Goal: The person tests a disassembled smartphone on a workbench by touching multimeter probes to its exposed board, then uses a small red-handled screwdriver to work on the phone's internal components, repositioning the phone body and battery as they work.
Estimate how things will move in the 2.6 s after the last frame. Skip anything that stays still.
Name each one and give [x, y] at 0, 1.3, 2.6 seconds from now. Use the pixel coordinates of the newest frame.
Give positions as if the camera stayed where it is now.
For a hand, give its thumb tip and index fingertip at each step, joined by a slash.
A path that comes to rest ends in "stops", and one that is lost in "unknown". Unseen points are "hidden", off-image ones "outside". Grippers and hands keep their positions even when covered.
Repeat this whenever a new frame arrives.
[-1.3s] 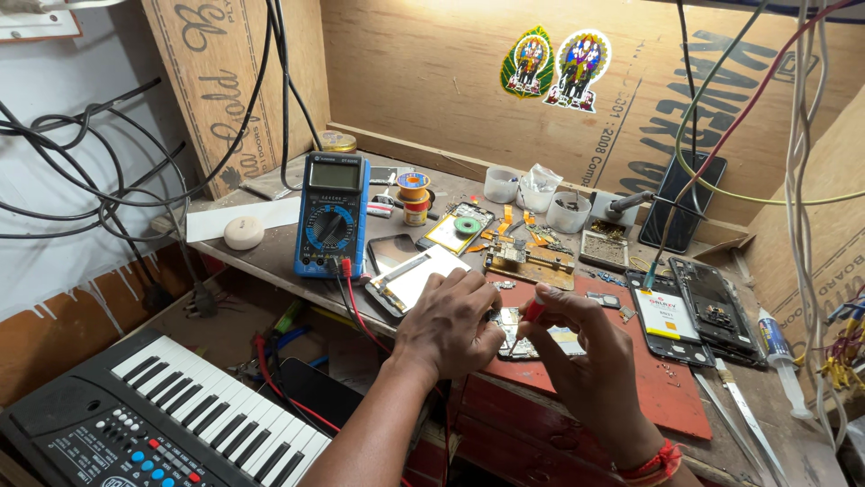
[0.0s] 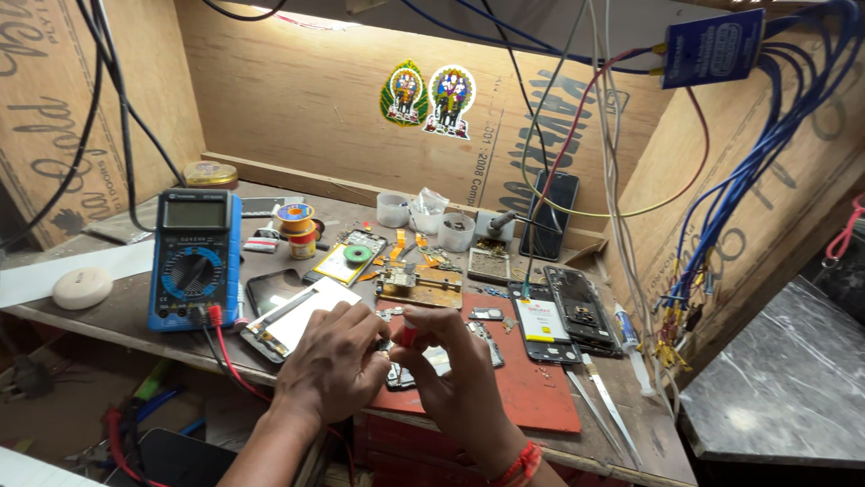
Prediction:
small red-handled screwdriver: [407, 337] [424, 335] [425, 328]
right hand: [390, 353]/[405, 315] [418, 353]/[428, 315] [419, 347]/[428, 301]

